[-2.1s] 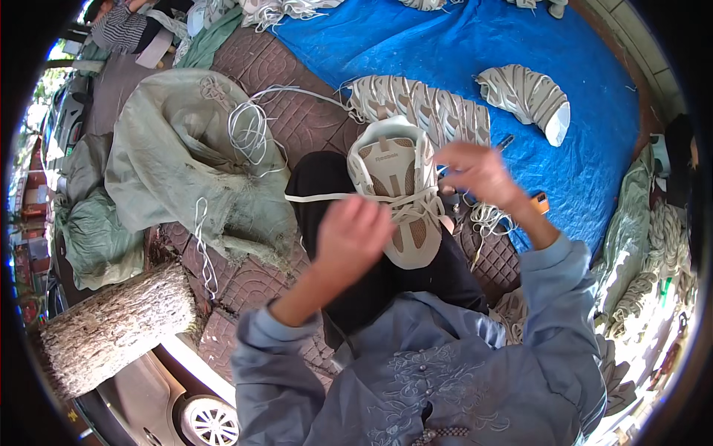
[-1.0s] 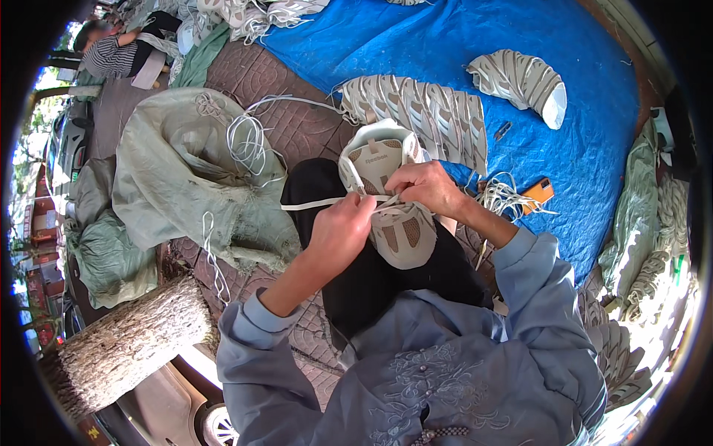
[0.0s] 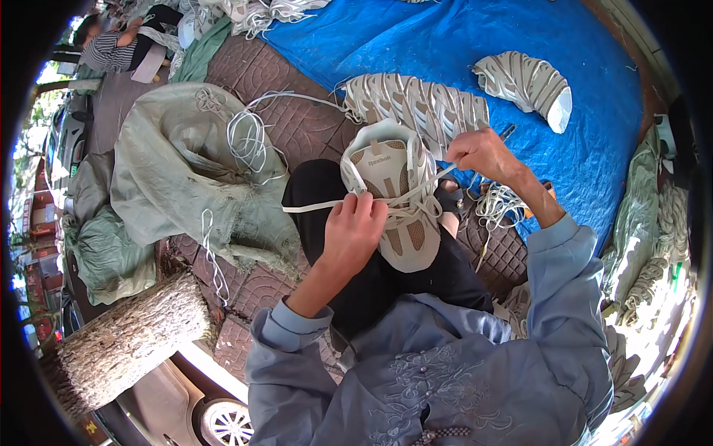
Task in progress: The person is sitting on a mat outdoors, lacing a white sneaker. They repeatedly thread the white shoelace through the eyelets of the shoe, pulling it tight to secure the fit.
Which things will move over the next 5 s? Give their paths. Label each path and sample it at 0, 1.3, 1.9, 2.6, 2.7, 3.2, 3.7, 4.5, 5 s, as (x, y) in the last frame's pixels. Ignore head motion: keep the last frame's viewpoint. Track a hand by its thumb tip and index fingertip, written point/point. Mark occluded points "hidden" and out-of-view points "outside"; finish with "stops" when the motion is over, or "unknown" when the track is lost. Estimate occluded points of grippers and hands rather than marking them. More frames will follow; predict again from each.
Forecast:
white flat shoelace: (399, 202) (397, 207) (398, 204) (399, 201) (397, 203) (395, 204) (389, 207) (393, 203) (385, 209)
left hand: (374, 217)/(373, 211) (379, 222)/(374, 217) (375, 212)/(380, 201) (379, 203)/(375, 201) (381, 198)/(376, 198) (360, 199)/(361, 196) (225, 197)/(230, 190) (184, 163)/(187, 150) (75, 270)/(76, 277)
right hand: (461, 162)/(452, 157) (457, 173)/(445, 166) (485, 142)/(478, 135) (440, 208)/(434, 202) (427, 222)/(423, 217) (428, 200)/(423, 200) (426, 201)/(423, 201) (462, 153)/(453, 137) (630, 98)/(623, 88)

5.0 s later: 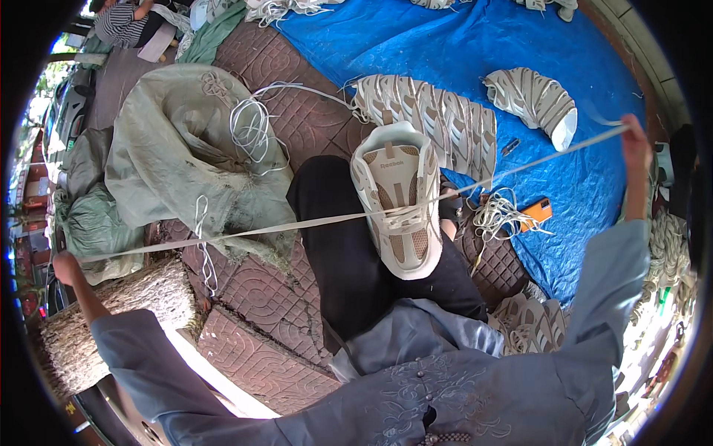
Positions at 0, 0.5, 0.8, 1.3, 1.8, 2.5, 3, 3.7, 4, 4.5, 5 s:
white flat shoelace: (401, 212) (399, 208) (386, 210) (387, 214) (402, 212) (411, 210) (406, 219) (386, 226) (403, 200) (400, 199) (398, 206)
left hand: (63, 247)/(63, 255) (179, 193)/(191, 186) (361, 201)/(361, 198) (370, 215)/(367, 215) (377, 220)/(377, 209) (408, 190)/(405, 185) (409, 188)/(410, 188) (357, 260)/(369, 257) (195, 180)/(201, 166) (285, 175)/(281, 159) (372, 213)/(371, 208)
right hand: (635, 125)/(629, 115) (601, 116)/(593, 104) (401, 199)/(396, 198) (397, 212)/(394, 212) (413, 208)/(412, 206) (432, 202)/(431, 197) (421, 201)/(425, 198) (396, 242)/(394, 226) (514, 131)/(504, 128) (523, 142)/(522, 135) (425, 195)/(418, 191)

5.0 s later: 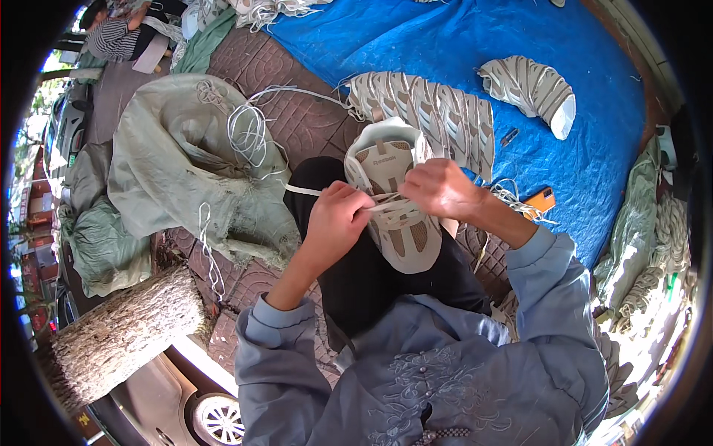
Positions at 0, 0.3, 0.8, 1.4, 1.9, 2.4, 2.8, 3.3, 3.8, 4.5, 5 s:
left hand: (368, 212)/(366, 208) (371, 212)/(368, 206) (364, 201)/(370, 184) (361, 192)/(364, 188) (258, 196)/(264, 191) (242, 193)/(245, 185) (239, 173)/(248, 162) (130, 224)/(130, 220) (132, 221)/(133, 215) (361, 202)/(361, 200) (360, 207)/(362, 203)
right hand: (421, 191)/(413, 188) (443, 166)/(436, 162) (440, 177)/(435, 175) (425, 199)/(422, 197) (425, 200)/(426, 196) (433, 179)/(432, 166) (482, 134)/(473, 126) (625, 109)/(620, 106) (617, 113)/(613, 109) (392, 214)/(383, 198) (391, 217)/(383, 201)

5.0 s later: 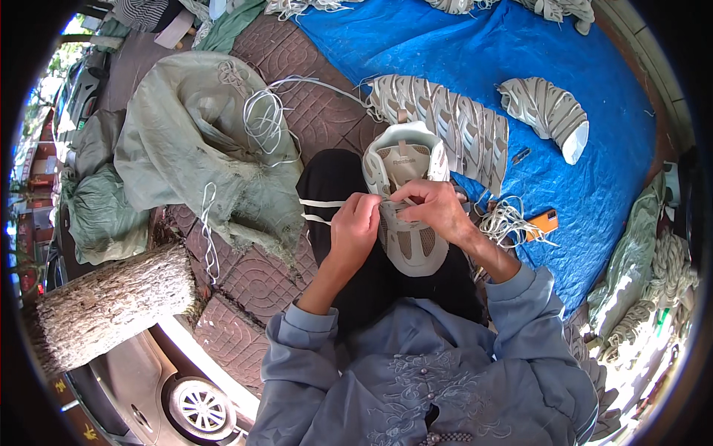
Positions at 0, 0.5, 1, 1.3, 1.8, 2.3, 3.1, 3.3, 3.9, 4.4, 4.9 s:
white flat shoelace: (396, 209) (406, 214) (407, 207) (410, 208) (403, 210) (403, 210) (402, 213) (401, 214) (382, 191) (406, 191) (417, 192)
left hand: (373, 203)/(376, 199) (381, 211)/(383, 200) (380, 197)/(378, 198) (391, 187)/(394, 188) (375, 199)/(370, 194) (383, 197)/(379, 195) (410, 187)/(407, 189) (401, 190)/(394, 189) (284, 136)/(311, 142) (206, 122)/(208, 119) (398, 207)/(401, 193)
right hand: (403, 216)/(397, 200) (415, 207)/(412, 200) (431, 205)/(427, 197) (439, 197)/(436, 194) (433, 197)/(432, 193) (428, 198)/(427, 195) (427, 195)/(431, 190) (424, 197)/(429, 191) (401, 214)/(403, 200) (532, 90)/(532, 99) (444, 170)/(440, 160)

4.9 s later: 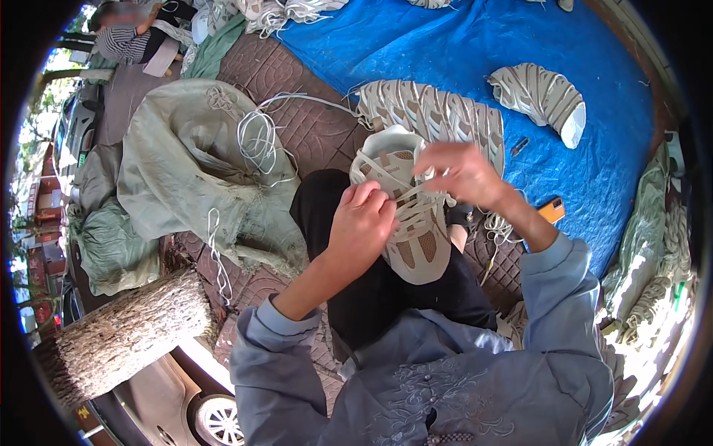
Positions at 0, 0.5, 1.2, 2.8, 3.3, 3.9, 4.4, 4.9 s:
white flat shoelace: (409, 204) (405, 204) (404, 208) (403, 202) (387, 213) (398, 217) (400, 216) (402, 213)
left hand: (392, 221)/(392, 208) (379, 214)/(381, 202) (389, 183)/(389, 178) (367, 194)/(366, 173) (227, 111)/(247, 103) (98, 184)/(104, 178) (88, 211)/(90, 211) (370, 182)/(375, 175)
right hand: (435, 178)/(429, 169) (436, 170)/(435, 169) (429, 208)/(423, 199) (459, 142)/(451, 135) (388, 183)/(373, 166) (630, 48)/(623, 35) (663, 121)/(657, 113) (414, 193)/(417, 190)

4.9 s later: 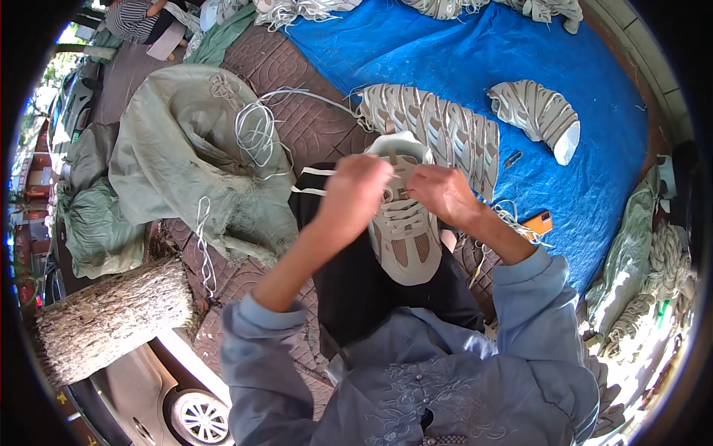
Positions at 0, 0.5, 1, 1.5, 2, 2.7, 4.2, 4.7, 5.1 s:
white flat shoelace: (401, 211) (399, 217) (396, 217) (394, 216) (396, 215) (385, 230) (393, 222) (394, 225) (399, 226)
left hand: (373, 178)/(378, 171) (380, 197)/(381, 196) (374, 202)/(374, 202) (374, 204)/(378, 196) (378, 200)/(381, 191) (366, 199)/(364, 194) (375, 207)/(377, 202) (376, 207)/(380, 201) (386, 201)/(390, 199)
right hand: (413, 193)/(416, 190) (410, 199)/(415, 197) (411, 194)/(413, 194) (403, 195)/(404, 196) (403, 193)/(400, 189) (390, 215)/(388, 210) (401, 203)/(397, 201) (399, 206)/(398, 202) (401, 210)/(400, 205)

